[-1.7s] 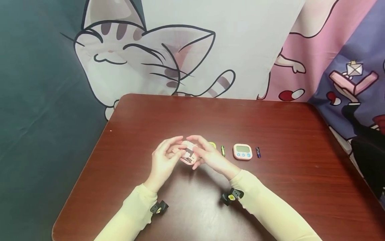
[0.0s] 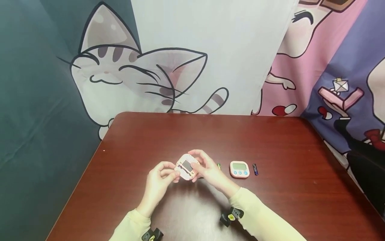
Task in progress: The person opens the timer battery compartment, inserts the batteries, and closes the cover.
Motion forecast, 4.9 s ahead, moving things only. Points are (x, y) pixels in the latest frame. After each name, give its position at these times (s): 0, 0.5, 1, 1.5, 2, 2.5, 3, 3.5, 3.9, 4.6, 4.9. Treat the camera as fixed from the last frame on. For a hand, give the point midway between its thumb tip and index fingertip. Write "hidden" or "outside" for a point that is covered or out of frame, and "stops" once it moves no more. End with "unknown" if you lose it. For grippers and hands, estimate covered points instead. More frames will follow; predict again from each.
pink battery cover: (179, 171) (180, 174) (181, 175) (183, 175) (183, 175) (184, 175) (184, 175) (185, 177) (184, 176) stops
right hand: (188, 160) (186, 163) (185, 162) (184, 163) (182, 169) (182, 168) (182, 168) (182, 173) (183, 172) (183, 171) (183, 168)

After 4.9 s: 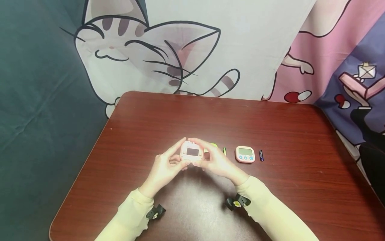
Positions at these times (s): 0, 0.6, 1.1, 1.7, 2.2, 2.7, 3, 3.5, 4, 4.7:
pink digital timer: (192, 151) (192, 150) (192, 152) (191, 153) (190, 153) (190, 153) (191, 153) (190, 154) (189, 156) (186, 159)
pink battery cover: (191, 159) (190, 157) (191, 158) (190, 160) (189, 160) (190, 160) (190, 160) (189, 161) (188, 164) (186, 167)
left hand: (187, 152) (186, 153) (186, 152) (186, 153) (186, 153) (186, 152) (186, 153) (187, 155) (188, 158) (186, 161)

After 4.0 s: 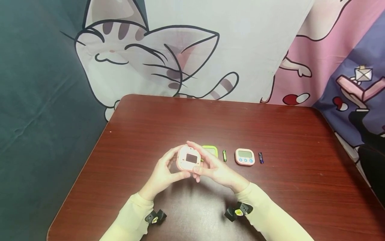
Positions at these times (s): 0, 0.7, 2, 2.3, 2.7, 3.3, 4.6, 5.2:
pink digital timer: (189, 159) (186, 161) (185, 160) (184, 161) (182, 161) (181, 161) (180, 160) (179, 158)

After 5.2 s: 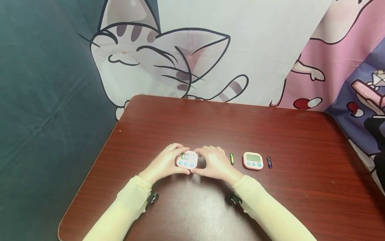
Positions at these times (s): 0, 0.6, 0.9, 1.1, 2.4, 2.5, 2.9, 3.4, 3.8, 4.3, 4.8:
pink digital timer: (187, 159) (189, 154) stops
green digital timer: (219, 154) (219, 154) (219, 154) (219, 154) (219, 154) (219, 154) (219, 154) (219, 154) (219, 154) (225, 159) (225, 159)
left hand: (188, 162) (187, 155) (186, 152) (186, 152) (185, 152) (185, 152) (185, 147) (196, 149) (209, 155) (215, 156) (215, 158)
right hand: (193, 163) (194, 157) (193, 155) (192, 154) (192, 153) (193, 153) (203, 146) (221, 149) (226, 157) (222, 159) (222, 159)

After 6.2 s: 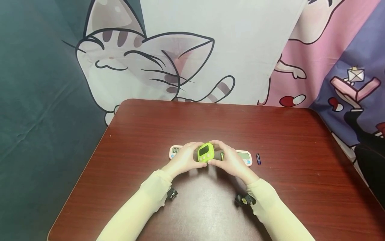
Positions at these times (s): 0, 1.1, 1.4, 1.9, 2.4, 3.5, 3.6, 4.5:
green digital timer: (206, 153) (205, 157) (205, 155) (206, 155) (207, 153) (207, 154) (208, 154) (211, 160)

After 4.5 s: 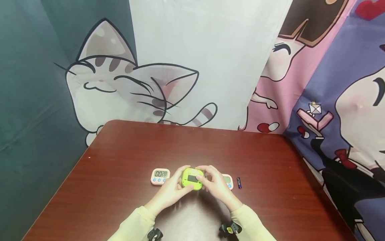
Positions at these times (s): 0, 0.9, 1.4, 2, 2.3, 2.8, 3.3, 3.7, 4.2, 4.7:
green digital timer: (192, 179) (191, 177) (191, 176) (189, 172) (189, 173) (191, 172) (191, 172) (191, 172) (189, 172) (186, 170)
left hand: (191, 178) (190, 174) (191, 173) (189, 170) (189, 172) (190, 171) (190, 171) (189, 171) (189, 171) (183, 173)

